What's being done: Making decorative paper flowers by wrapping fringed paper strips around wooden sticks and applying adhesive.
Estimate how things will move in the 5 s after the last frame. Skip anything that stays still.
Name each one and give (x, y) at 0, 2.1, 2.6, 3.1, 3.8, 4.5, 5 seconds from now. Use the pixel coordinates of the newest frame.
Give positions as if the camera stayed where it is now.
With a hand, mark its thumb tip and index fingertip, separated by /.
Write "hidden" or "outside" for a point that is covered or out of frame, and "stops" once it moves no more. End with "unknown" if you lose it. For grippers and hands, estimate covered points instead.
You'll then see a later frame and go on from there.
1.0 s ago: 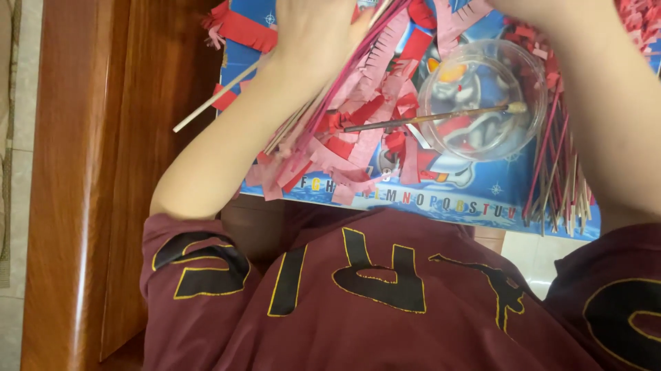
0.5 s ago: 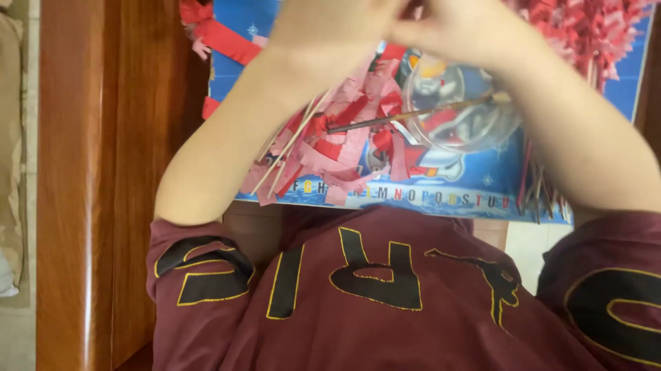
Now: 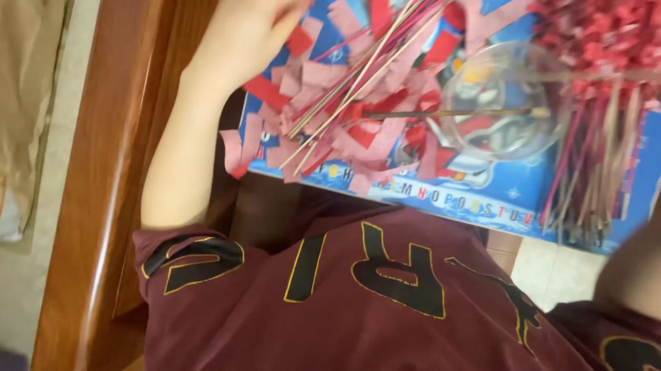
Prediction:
thin wooden stick: (609, 76) hidden outside outside (597, 117) (644, 146) (535, 126)
pink and red fringed paper strip: hidden hidden hidden hidden (443, 14) (515, 65) (490, 69)
red fringed paper strip: hidden (321, 106) (359, 40) stops
left hand: (303, 6)/outside (317, 36)/(305, 38) (436, 35)/(448, 17) outside (357, 16)/outside (471, 53)/(490, 23) (472, 43)/outside

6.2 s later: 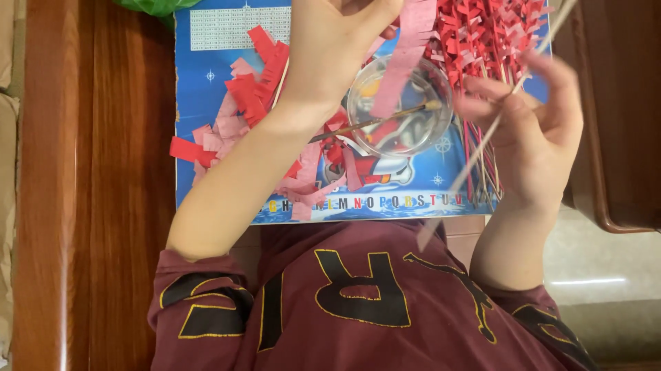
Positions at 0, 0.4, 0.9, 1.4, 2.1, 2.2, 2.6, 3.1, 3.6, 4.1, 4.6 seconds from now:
thin wooden stick: (499, 118) (474, 104) (454, 111) (454, 109) (449, 116) (449, 116) (452, 118) (444, 119) (442, 125) stops
pink and red fringed paper strip: (405, 57) (422, 45) (442, 27) (472, 39) (475, 41) (481, 53) (482, 57) (452, 91) (444, 100) (434, 96) (450, 86)
left hand: outside/(397, 7) outside/(401, 4) (414, 7)/outside (424, 11)/outside (425, 29)/(433, 5) (428, 32)/(436, 12) (425, 32)/(431, 10) (424, 40)/(434, 23) (418, 40)/(434, 31) (420, 44)/(426, 25) (419, 48)/(430, 30)
right hand: (519, 95)/(523, 61) (470, 149)/(481, 119) (456, 160)/(464, 130) (453, 163)/(460, 131) (451, 166)/(456, 137) (450, 167)/(456, 138) (453, 160)/(459, 134) (449, 168)/(451, 150) (449, 175)/(437, 152) (441, 168)/(441, 144) (445, 166)/(440, 141)

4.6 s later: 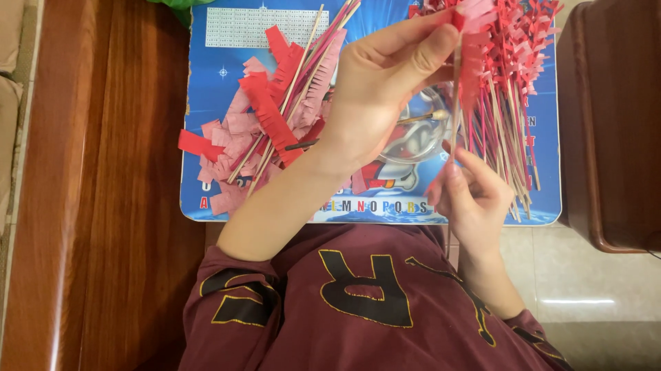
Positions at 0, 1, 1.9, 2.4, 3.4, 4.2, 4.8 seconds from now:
thin wooden stick: (454, 129) (457, 128) (446, 134) (453, 131) (441, 158) (435, 141) (439, 139)
pink and red fringed paper strip: (467, 88) (445, 97) (451, 98) (475, 105) (459, 111) (449, 108) (462, 106)
left hand: (439, 48)/(450, 30) (440, 43)/(448, 22) (436, 52)/(450, 42) (435, 56)/(451, 42) (429, 61)/(447, 43) (418, 58)/(438, 44) (426, 69)/(443, 53)
right hand: (452, 168)/(448, 143) (453, 174)/(460, 147) (453, 184)/(433, 164) (456, 177)/(433, 160) (449, 177)/(423, 166) (442, 170)/(425, 165) (448, 165)/(425, 165)

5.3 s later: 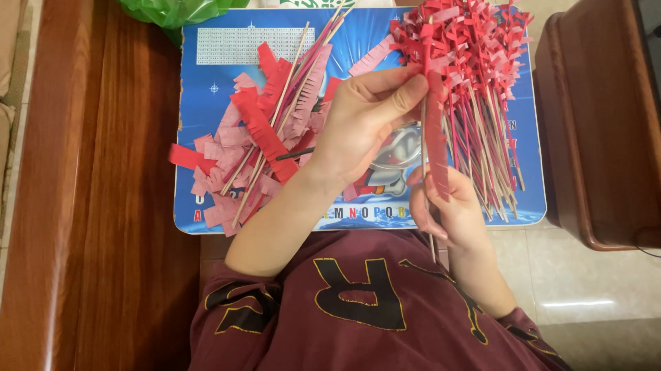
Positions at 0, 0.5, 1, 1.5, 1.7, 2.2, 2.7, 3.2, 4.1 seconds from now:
thin wooden stick: (423, 146) (424, 145) (421, 151) (425, 141) (425, 142) (420, 138) (411, 137) (415, 135) (409, 139)
pink and red fringed paper strip: (436, 118) (440, 107) (439, 112) (438, 118) (433, 125) (417, 103) (375, 94) (342, 134) (338, 207)
left hand: (411, 86)/(428, 74) (419, 88)/(435, 69) (407, 92)/(413, 76) (412, 97)/(423, 81) (412, 101)/(426, 84) (397, 85)/(399, 62) (403, 76)/(389, 26) (379, 65)/(354, 15) (337, 224)/(327, 202)
right hand: (434, 175)/(415, 176) (438, 172)/(421, 162) (421, 178)/(413, 171) (432, 174)/(414, 170) (433, 179)/(412, 178) (430, 177)/(410, 173) (419, 180)/(407, 174) (427, 175)/(417, 163) (425, 166)/(414, 162)

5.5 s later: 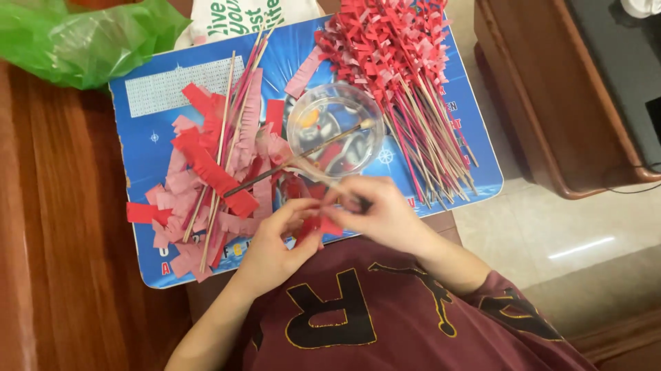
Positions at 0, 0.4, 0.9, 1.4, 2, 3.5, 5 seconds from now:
thin wooden stick: (336, 185) (366, 138) (372, 147) (362, 183) (415, 114) (399, 122) (358, 115)
pink and red fringed paper strip: (320, 220) (322, 192) (292, 182) (320, 186) (273, 181) (249, 178) (322, 85)
left hand: (315, 233)/(318, 210) (289, 221)/(292, 200) (269, 196)/(265, 179) (322, 207)/(317, 186) (259, 192)/(255, 176) (243, 177)/(237, 163) (284, 57)/(286, 53)
right hand: (328, 219)/(325, 206) (351, 180)/(353, 176) (356, 190)/(353, 170) (334, 208)/(335, 194) (428, 124)/(422, 115) (394, 124)/(393, 119) (379, 156)/(375, 136)

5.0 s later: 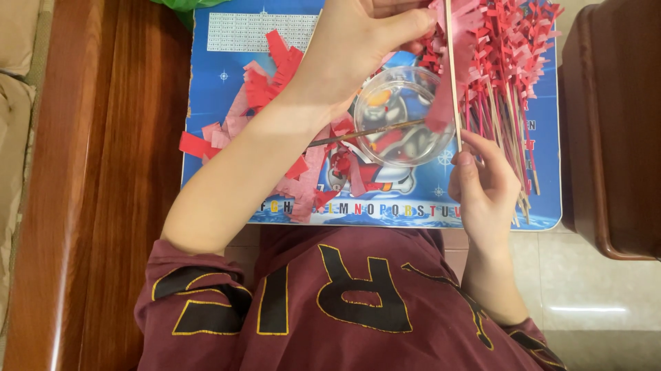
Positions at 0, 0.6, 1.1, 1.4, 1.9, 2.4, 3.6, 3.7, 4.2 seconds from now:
thin wooden stick: (455, 108) (454, 108) (456, 114) (457, 114) (455, 115) (454, 117) (448, 126) (447, 129) (465, 154)
pink and red fringed paper strip: (454, 62) (431, 66) (454, 62) (446, 62) (457, 59) (459, 62) (466, 62) (471, 58) (484, 72)
left hand: (428, 20)/(432, 16) (433, 10)/outside (447, 12)/outside (449, 14)/outside (447, 14)/outside (448, 16)/outside (452, 34)/(459, 22) (452, 35)/(460, 14) (464, 45)/outside
right hand: (461, 156)/(463, 135) (458, 156)/(461, 135) (456, 157)/(460, 134) (455, 156)/(460, 135) (455, 162)/(458, 139) (454, 163)/(457, 141) (443, 175)/(448, 150) (444, 176)/(450, 151) (454, 172)/(464, 141)

